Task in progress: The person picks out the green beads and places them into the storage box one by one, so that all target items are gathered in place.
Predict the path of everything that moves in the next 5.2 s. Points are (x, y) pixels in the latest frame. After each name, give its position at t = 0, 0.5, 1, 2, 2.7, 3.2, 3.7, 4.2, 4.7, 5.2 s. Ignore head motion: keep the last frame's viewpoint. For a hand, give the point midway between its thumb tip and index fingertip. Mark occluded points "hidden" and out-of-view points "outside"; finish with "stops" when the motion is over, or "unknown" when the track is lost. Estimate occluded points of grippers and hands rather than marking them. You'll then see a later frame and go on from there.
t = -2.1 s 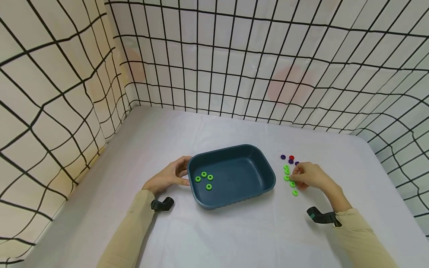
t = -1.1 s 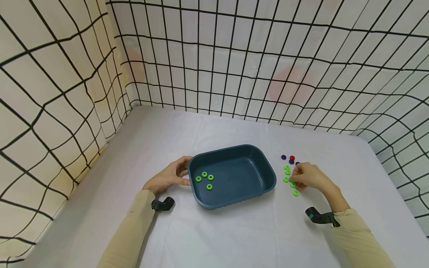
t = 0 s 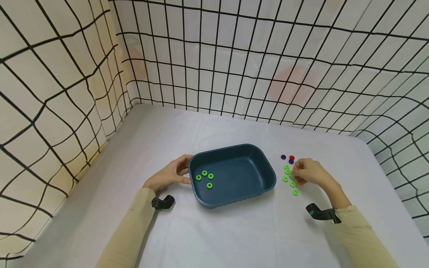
green ring bead: (292, 175) (289, 162) (277, 152) (232, 151) (211, 169) (206, 174) stops
right hand: (295, 173) (291, 161) (281, 151) (235, 150) (213, 169) (208, 172) (208, 173) (213, 170) (234, 160) (269, 155)

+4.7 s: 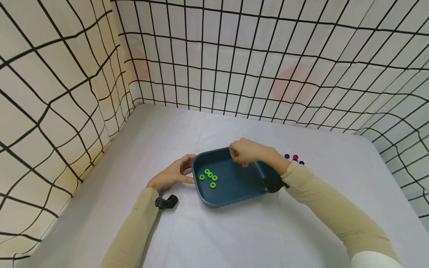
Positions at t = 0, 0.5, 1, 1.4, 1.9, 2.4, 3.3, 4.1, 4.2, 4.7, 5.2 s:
green ring bead: (291, 171) (291, 171) (291, 171) (291, 171) (291, 171) (291, 171) (290, 172) (290, 171) (290, 171) (291, 170) (289, 159)
right hand: (237, 160) (273, 154) (300, 165) (306, 175) (301, 175) (294, 173) (292, 173) (291, 174) (291, 174) (294, 170) (292, 159)

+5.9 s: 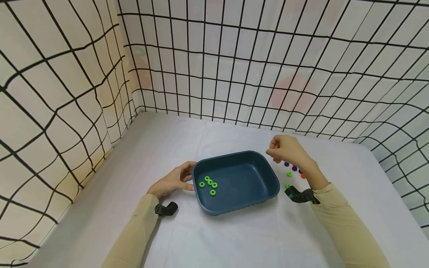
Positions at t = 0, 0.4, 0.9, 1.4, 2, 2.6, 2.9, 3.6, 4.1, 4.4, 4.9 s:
green ring bead: (267, 152) (244, 154) (221, 162) (212, 173) (211, 179) (210, 183) stops
right hand: (272, 152) (249, 154) (225, 163) (216, 174) (213, 180) (212, 183) (211, 183) (212, 183) (218, 179) (227, 173) (252, 167)

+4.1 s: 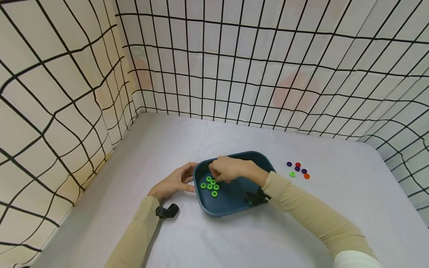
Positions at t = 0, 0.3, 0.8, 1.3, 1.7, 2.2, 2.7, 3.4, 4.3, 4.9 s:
right hand: (219, 180) (228, 174) (253, 167) (281, 168) (301, 176) (310, 185) (304, 183) (298, 180) (298, 177) (298, 176)

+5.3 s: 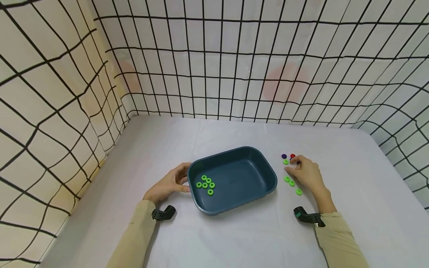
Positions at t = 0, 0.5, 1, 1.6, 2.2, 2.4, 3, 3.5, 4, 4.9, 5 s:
green ring bead: (286, 162) (284, 162) (285, 162) (285, 152) (250, 137) (234, 142) (205, 176) (205, 185) stops
right hand: (291, 165) (288, 163) (289, 163) (289, 152) (254, 139) (237, 142) (208, 176) (207, 186) (208, 186) (255, 159) (269, 160)

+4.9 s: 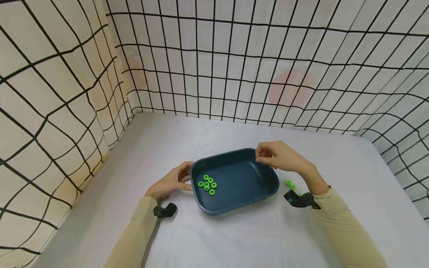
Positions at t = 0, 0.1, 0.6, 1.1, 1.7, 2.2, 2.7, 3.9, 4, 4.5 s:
green ring bead: (298, 193) (298, 193) (298, 193) (298, 193) (299, 195) (300, 195) (301, 194) (284, 156) (276, 153) (230, 154)
right hand: (259, 160) (273, 162) (301, 179) (304, 195) (302, 195) (303, 196) (303, 195) (286, 158) (279, 155) (233, 156)

